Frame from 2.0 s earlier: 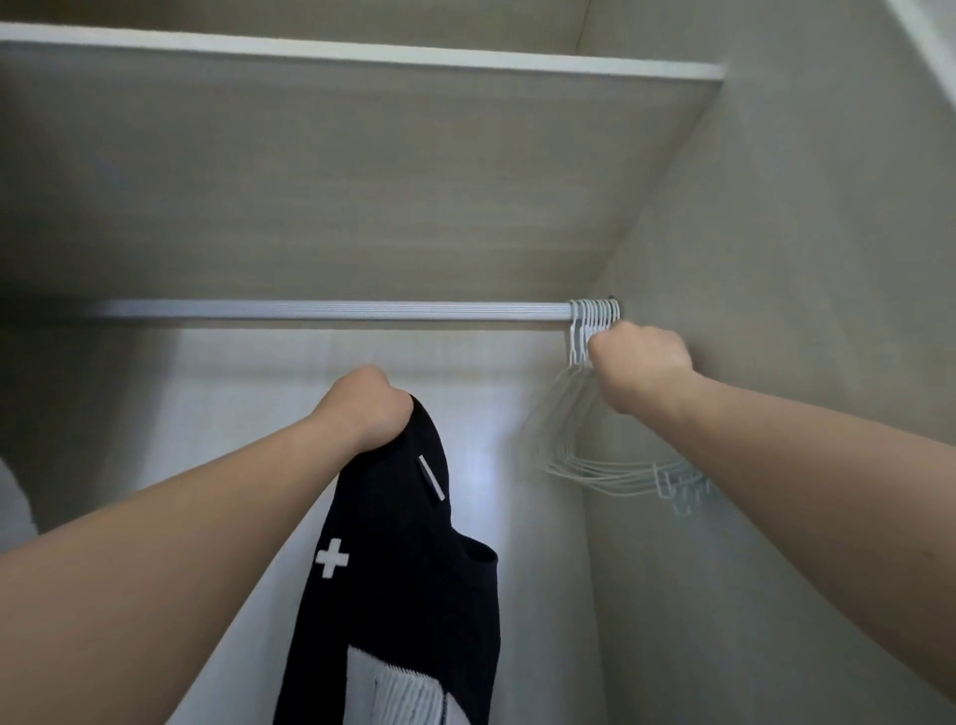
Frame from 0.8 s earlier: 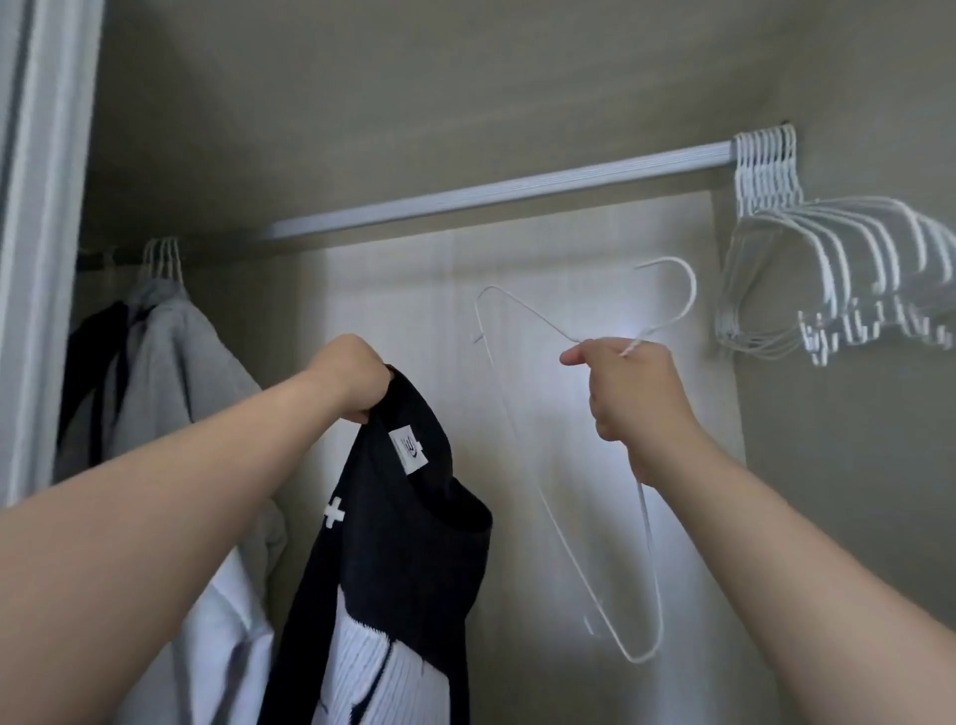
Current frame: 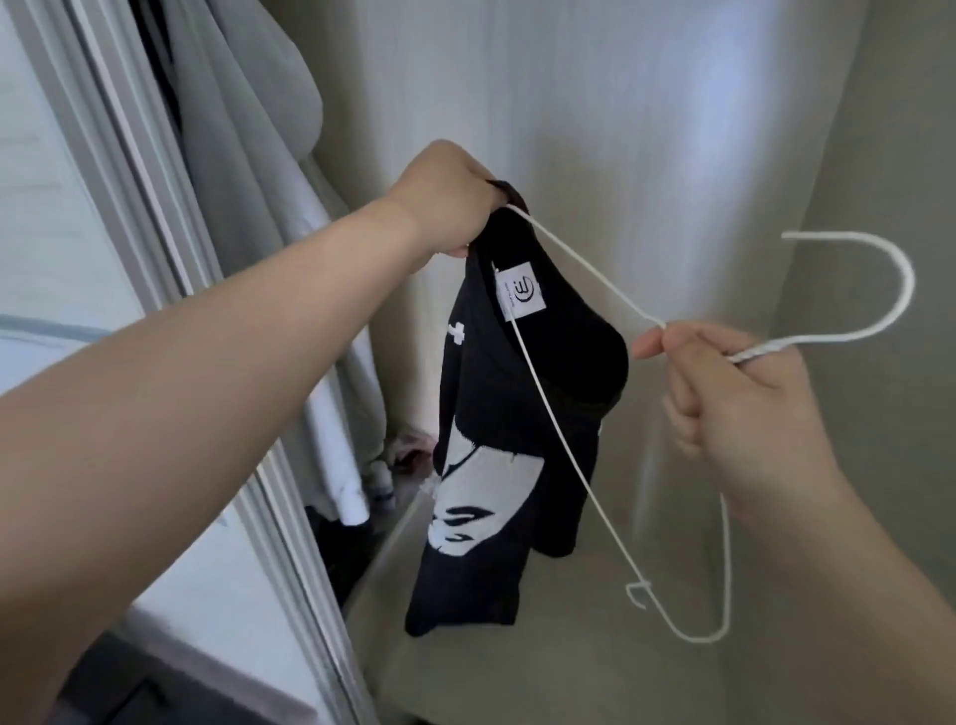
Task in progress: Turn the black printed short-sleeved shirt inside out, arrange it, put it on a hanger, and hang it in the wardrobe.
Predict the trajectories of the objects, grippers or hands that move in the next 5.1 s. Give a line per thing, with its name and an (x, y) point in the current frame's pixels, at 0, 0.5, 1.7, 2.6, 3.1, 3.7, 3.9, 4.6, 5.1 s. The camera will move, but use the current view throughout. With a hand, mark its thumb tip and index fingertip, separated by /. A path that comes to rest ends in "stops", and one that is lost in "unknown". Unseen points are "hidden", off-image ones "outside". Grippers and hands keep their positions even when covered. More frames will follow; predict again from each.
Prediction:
black printed T-shirt: (508, 441) outside hidden hidden hidden hidden hidden hidden hidden
white wire hanger: (650, 404) outside hidden hidden hidden hidden hidden hidden hidden
left hand: (487, 209)/(500, 226) (783, 721)/(765, 712) unknown
right hand: (669, 332)/(638, 358) outside unknown

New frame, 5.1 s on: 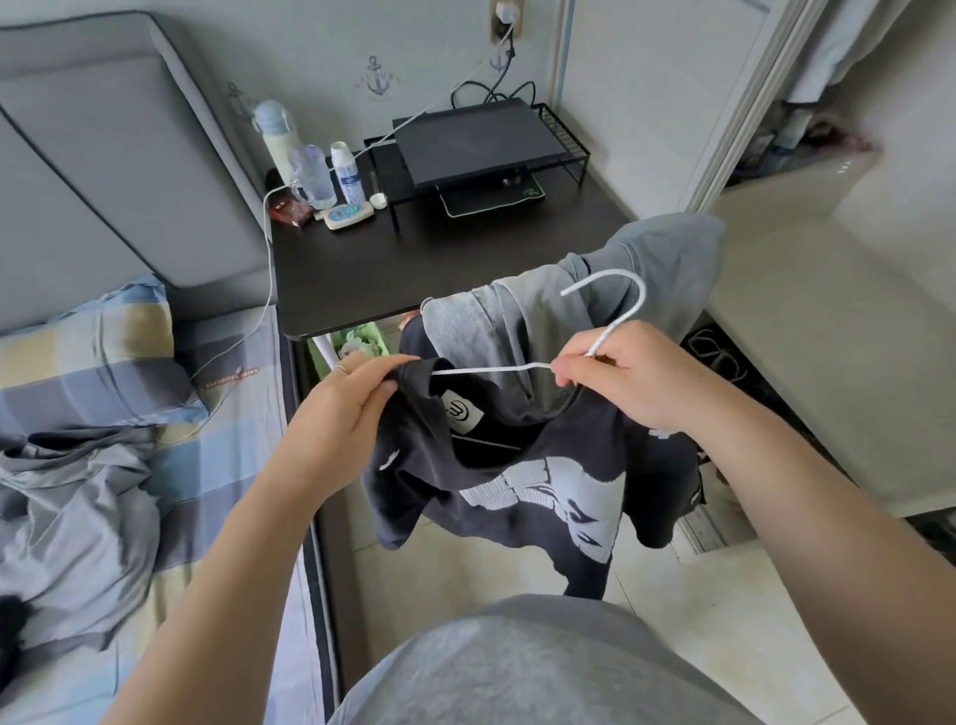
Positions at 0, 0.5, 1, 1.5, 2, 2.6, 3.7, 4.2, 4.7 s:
black printed T-shirt: (530, 478) (510, 489) (545, 507) (540, 508) (522, 509) (525, 510) (521, 513) (523, 510) (447, 493)
white wire hanger: (553, 377) (547, 395) (578, 376) (606, 369) (572, 386) (562, 413) (563, 421) (534, 410) (457, 360)
left hand: (381, 378)/(408, 361) (441, 402)/(440, 370) (400, 423)/(378, 407) (411, 440)/(404, 414) (356, 386)/(372, 388) (437, 435)/(431, 460) (426, 447)/(435, 443) (430, 422)/(436, 417) (335, 392)/(345, 390)
right hand: (557, 361)/(567, 391) (530, 368)/(541, 404) (565, 342)/(565, 379) (613, 336)/(610, 363) (577, 366)/(576, 398) (555, 391)/(556, 418) (553, 406)/(553, 430) (521, 397)/(522, 413) (617, 426)/(623, 427)

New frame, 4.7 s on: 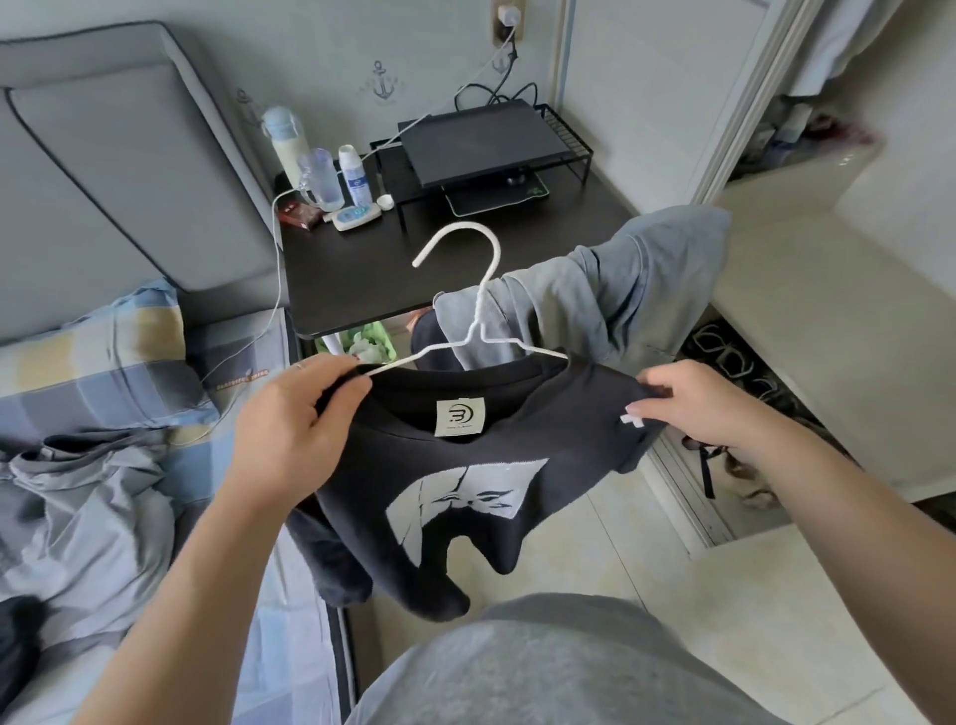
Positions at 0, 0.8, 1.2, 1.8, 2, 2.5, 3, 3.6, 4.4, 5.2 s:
black printed T-shirt: (466, 475) (480, 457) (499, 467) (614, 483) (722, 490) outside outside outside outside outside
white wire hanger: (474, 347) (458, 341) (487, 343) (680, 386) (812, 389) outside outside outside hidden hidden
left hand: (359, 375)/(369, 374) (349, 375)/(364, 376) (374, 367)/(390, 363) (570, 363)/(581, 364) (687, 342)/(700, 341) outside outside outside outside outside
right hand: (630, 411)/(636, 412) (623, 360)/(614, 331) (616, 388)/(628, 402) (756, 471)/(774, 484) (862, 494)/(869, 490) outside outside outside unknown

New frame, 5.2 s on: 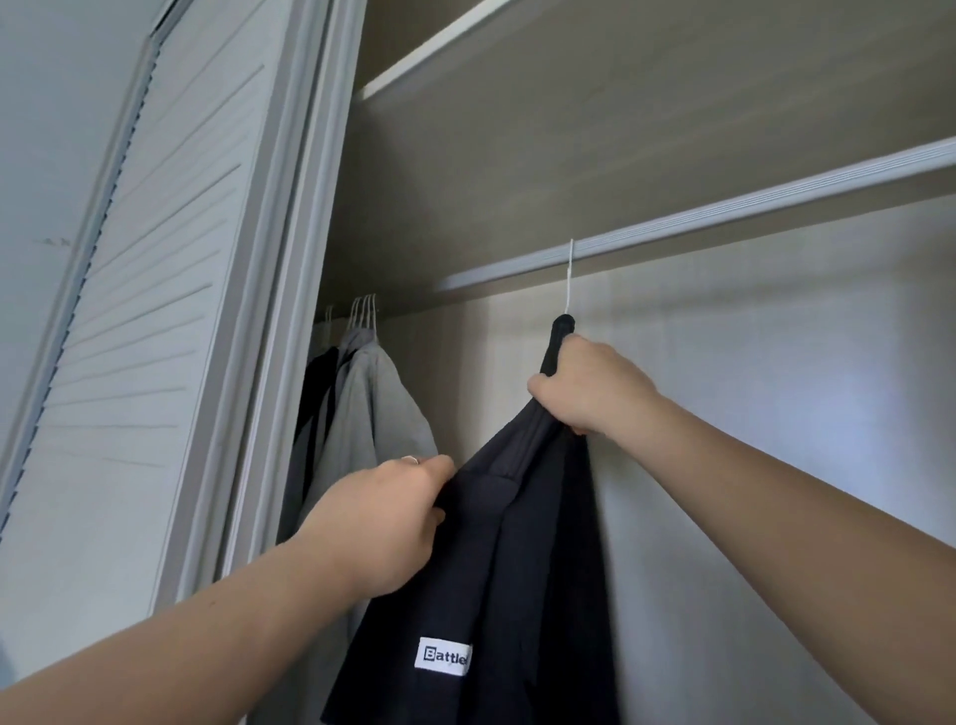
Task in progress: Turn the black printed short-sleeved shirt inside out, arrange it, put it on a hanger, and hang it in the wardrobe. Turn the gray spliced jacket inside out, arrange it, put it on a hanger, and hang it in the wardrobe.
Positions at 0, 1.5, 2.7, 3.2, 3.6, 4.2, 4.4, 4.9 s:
black printed T-shirt: (500, 576) (387, 548) hidden hidden hidden hidden hidden hidden
white wire hanger: (568, 314) (395, 345) hidden hidden hidden hidden hidden hidden
left hand: (439, 502)/(443, 496) (343, 526)/(353, 513) unknown
right hand: (547, 380)/(566, 367) (383, 407)/(394, 384) unknown

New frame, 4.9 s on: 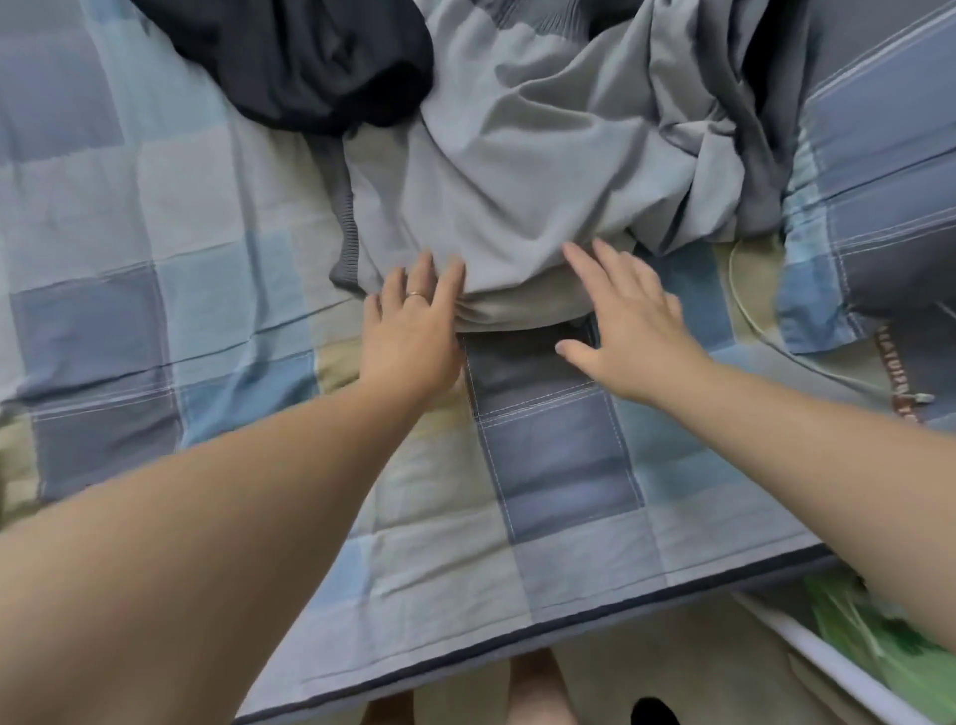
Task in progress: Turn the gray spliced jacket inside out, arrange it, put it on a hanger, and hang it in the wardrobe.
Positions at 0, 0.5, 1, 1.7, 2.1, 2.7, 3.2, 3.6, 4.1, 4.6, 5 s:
gray spliced jacket with black lining: (568, 149) (566, 108) (640, 197) hidden hidden hidden hidden hidden hidden hidden hidden
left hand: (455, 341)/(453, 263) (426, 316)/(430, 325) outside unknown
right hand: (557, 341)/(571, 239) (576, 281)/(570, 292) (705, 613)/(703, 685) unknown

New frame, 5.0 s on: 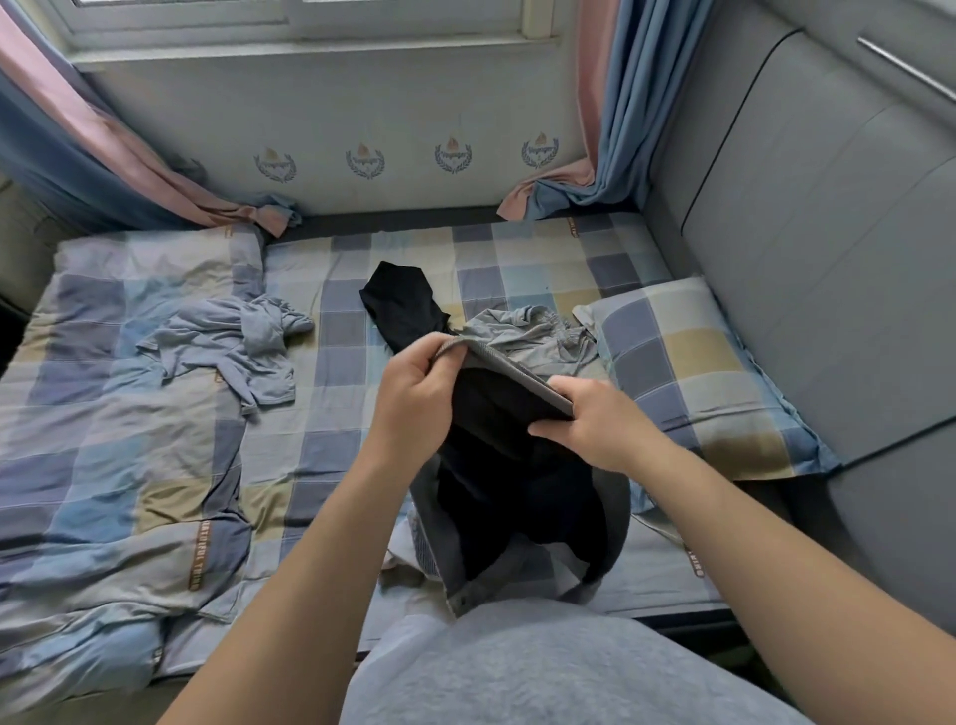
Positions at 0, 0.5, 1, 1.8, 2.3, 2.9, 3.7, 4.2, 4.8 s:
gray spliced jacket with black lining: (515, 478) (505, 486) (512, 468) (494, 473) (494, 455) (524, 442) (475, 484) (512, 520) (469, 490)
left hand: (458, 342)/(475, 364) (479, 399)/(457, 359) (448, 383)/(477, 371) (469, 326)/(494, 350) (414, 301)/(432, 314) (528, 392)/(521, 431) (457, 369)/(475, 388) (540, 439)/(540, 421) (442, 335)/(434, 354)
right hand: (530, 427)/(538, 415) (580, 408)/(570, 410) (583, 420)/(586, 429) (564, 390)/(564, 374) (547, 402)/(545, 421) (569, 265)/(554, 276) (552, 390)/(535, 391) (536, 416)/(523, 420) (536, 500)/(533, 497)

